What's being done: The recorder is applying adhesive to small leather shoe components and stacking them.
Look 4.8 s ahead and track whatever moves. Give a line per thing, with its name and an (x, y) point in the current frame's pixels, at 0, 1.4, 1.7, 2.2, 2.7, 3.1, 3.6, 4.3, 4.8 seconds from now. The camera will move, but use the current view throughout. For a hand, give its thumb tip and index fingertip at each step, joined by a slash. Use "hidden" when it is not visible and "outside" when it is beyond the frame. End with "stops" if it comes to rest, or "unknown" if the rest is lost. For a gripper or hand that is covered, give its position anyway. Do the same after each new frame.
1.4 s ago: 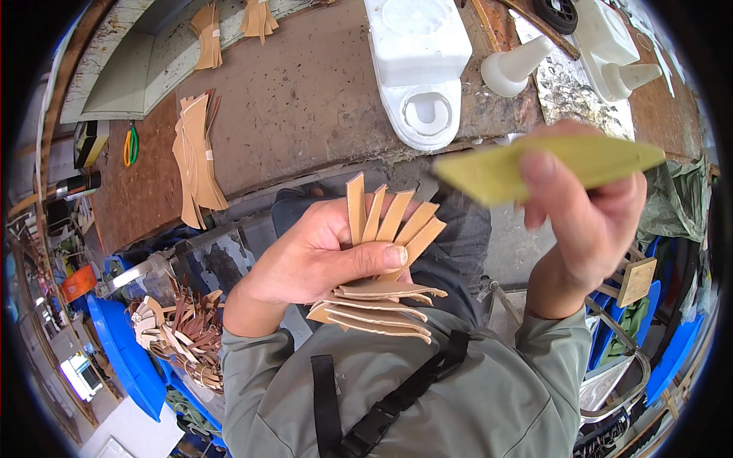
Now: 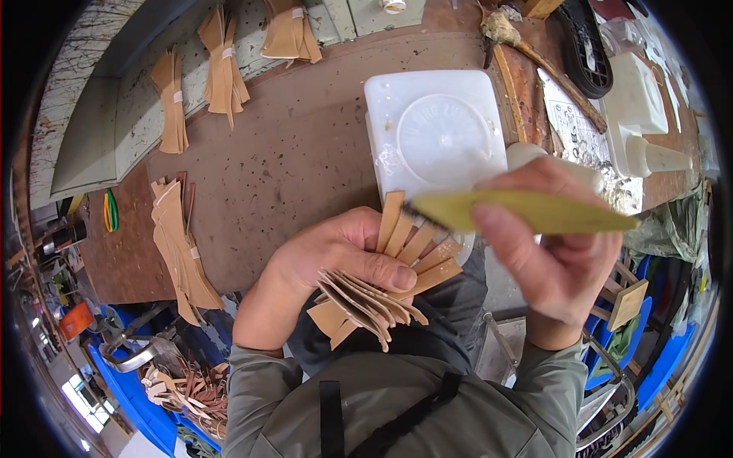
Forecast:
yellow-green glue brush: (518, 213) (462, 256) stops
bundle of tan leather pieces: (384, 275) (339, 367) (340, 364) (317, 357) (289, 389) (331, 426) (350, 457) outside outside
left hand: (418, 277)/(420, 281) (309, 344)/(334, 330) (300, 374)/(327, 345) (314, 348)/(304, 315) (263, 370)/(288, 333) (304, 414)/(328, 395) (327, 452)/(349, 434) (327, 455)/(349, 438) outside/(351, 447)
right hand: (511, 216)/(511, 196) (359, 394)/(354, 359) (346, 379)/(339, 360) (316, 354)/(336, 319) (280, 372)/(299, 365) (336, 427)/(343, 420) outside/(359, 457) outside outside

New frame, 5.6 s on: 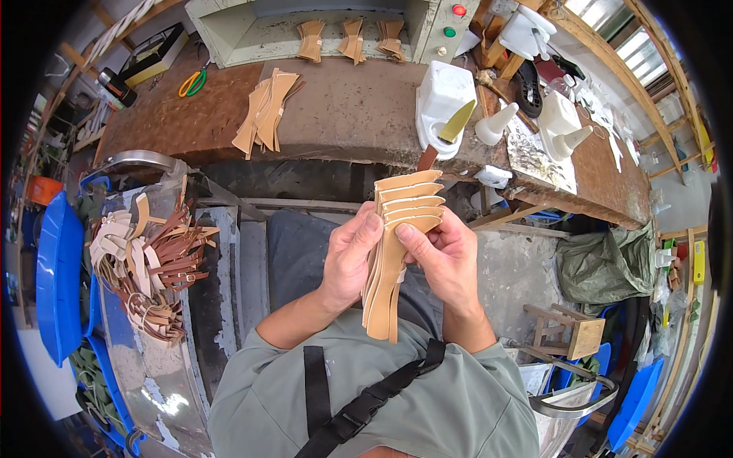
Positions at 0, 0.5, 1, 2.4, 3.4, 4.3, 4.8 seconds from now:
yellow-green glue brush: (457, 121) (457, 121) (457, 121) (478, 162) (467, 183) (486, 133) (498, 133)
bundle of tan leather pieces: (393, 252) (389, 218) (367, 196) (365, 201) (375, 210) (385, 232) (377, 233)
left hand: (372, 218)/(399, 211) (391, 211)/(393, 177) (372, 183)/(383, 157) (376, 183)/(397, 161) (380, 199)/(399, 166) (396, 226)/(421, 177) (380, 227)/(406, 179)
right hand: (406, 228)/(406, 217) (404, 193)/(403, 193) (470, 136)/(484, 132) (476, 163)/(475, 155) (471, 189)/(472, 176) (471, 140)/(471, 134) (484, 137)/(477, 132)

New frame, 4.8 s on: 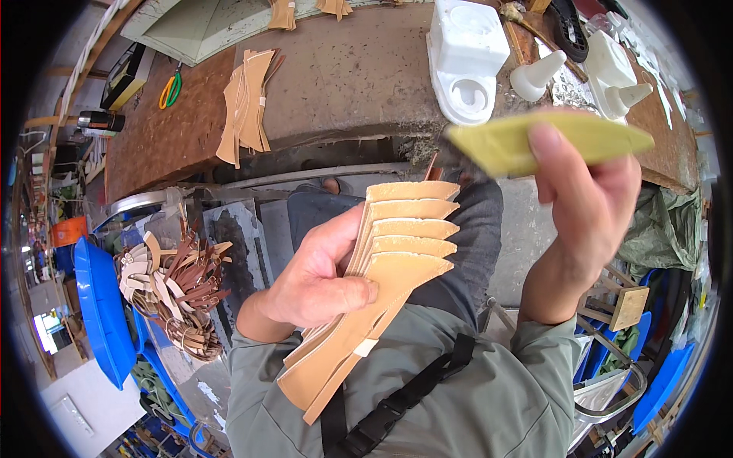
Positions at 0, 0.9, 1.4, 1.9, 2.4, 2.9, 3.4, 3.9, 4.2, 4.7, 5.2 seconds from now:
yellow-green glue brush: (547, 142) (537, 184) (522, 218) (552, 193) (568, 96) (496, 83) (487, 82) stops
bundle of tan leather pieces: (370, 292) (364, 292) (357, 287) (354, 285) (351, 287) (255, 124) (237, 34) (229, 33) stops
left hand: (370, 292)/(406, 204) (356, 297)/(398, 214) (352, 288)/(387, 214) (354, 288)/(393, 206) (352, 290)/(387, 192) (236, 98)/(239, 70) (230, 24)/(231, 21) (216, 41)/(206, 47) (265, 97)/(248, 103) (268, 97)/(260, 99) (259, 113)/(253, 107)
right hand: (523, 157)/(510, 139) (545, 172)/(533, 151) (521, 225)/(517, 193) (532, 206)/(529, 180) (537, 101)/(537, 79) (498, 84)/(515, 79) (373, 122)/(381, 111) (368, 119)/(377, 103) (367, 110)/(376, 101) (401, 138)/(404, 137) (390, 156)/(394, 154)

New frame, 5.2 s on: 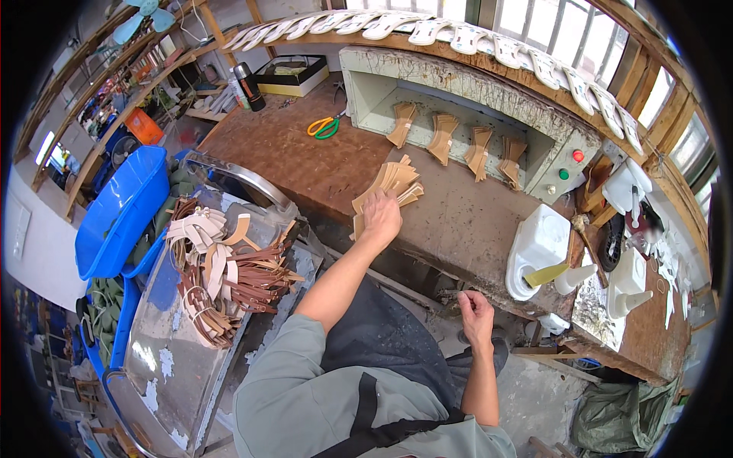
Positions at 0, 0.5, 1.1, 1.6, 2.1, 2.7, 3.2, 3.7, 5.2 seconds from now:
bundle of tan leather pieces: (392, 197) (427, 286) (439, 366) (434, 360) (438, 366) (446, 370) (444, 362) (455, 338) (463, 337)
left hand: (392, 207)/(390, 200) (431, 282)/(438, 276) (437, 371)/(447, 365) (436, 360)/(446, 353) (420, 350)/(436, 354) (426, 359)/(440, 353) (435, 366)/(441, 358) (402, 212)/(395, 205) (394, 181)/(392, 178)
right hand: (462, 296)/(463, 295) (479, 308)/(479, 290) (473, 340)/(490, 312) (479, 365)/(467, 341) (451, 368)/(456, 355) (452, 369)/(456, 355) (456, 359)/(458, 333) (470, 325)/(471, 308) (481, 323)/(484, 311)

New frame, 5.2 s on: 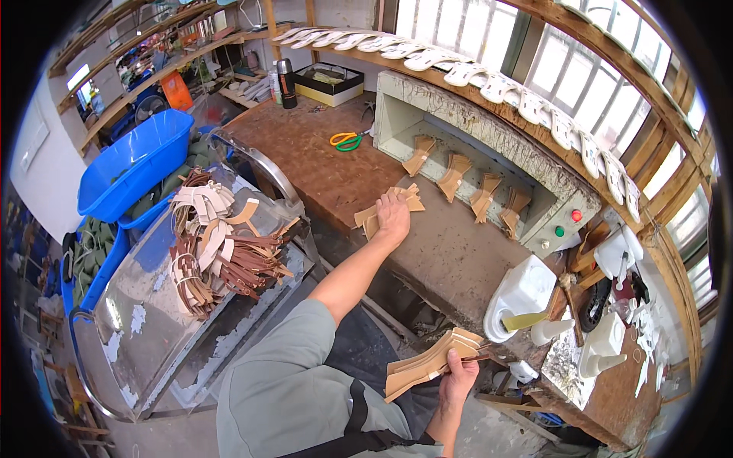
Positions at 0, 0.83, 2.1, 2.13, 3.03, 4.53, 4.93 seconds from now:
bundle of tan leather pieces: (433, 361) (397, 367) (417, 387) (416, 387) (408, 385) (405, 393) (406, 393)
left hand: (399, 204)/(397, 200) (406, 361)/(417, 346) (422, 387)/(419, 394) (422, 387)/(418, 394) (418, 388)/(419, 393) (423, 382)/(416, 393) (422, 393)/(415, 406)
right hand: (453, 351)/(458, 342) (413, 354)/(415, 345) (438, 370)/(449, 356) (436, 372)/(446, 359) (435, 370)/(442, 358) (427, 379)/(427, 375) (430, 378)/(432, 372)

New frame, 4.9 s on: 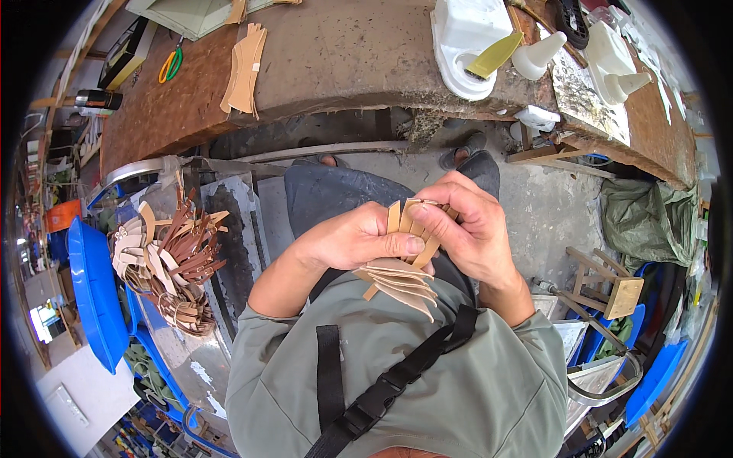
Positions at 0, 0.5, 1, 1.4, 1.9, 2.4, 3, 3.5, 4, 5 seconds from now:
yellow-green glue brush: (494, 55) (494, 55) (494, 55) (494, 55) (499, 83) (533, 105) (521, 100) (530, 100) (564, 73) (548, 31)
bundle of tan leather pieces: (402, 254) (404, 247) (403, 204) (392, 164) (399, 121) (401, 117) (420, 126) (425, 128) (437, 122) (448, 90)
left hand: (422, 243)/(429, 260) (431, 236)/(436, 242) (427, 190)/(435, 194) (415, 153)/(420, 161) (419, 109)/(421, 119) (424, 106)/(425, 117) (448, 114)/(448, 123) (450, 114)/(451, 123) (466, 114)/(467, 128) (482, 85)/(480, 104)
right hand: (418, 214)/(416, 203) (412, 193)/(413, 186) (437, 169)/(431, 173) (507, 69)/(523, 63) (506, 94)/(504, 76) (525, 99)/(522, 95) (514, 104)/(514, 94) (531, 97)/(529, 93) (560, 78)/(555, 71) (537, 34)/(533, 35)

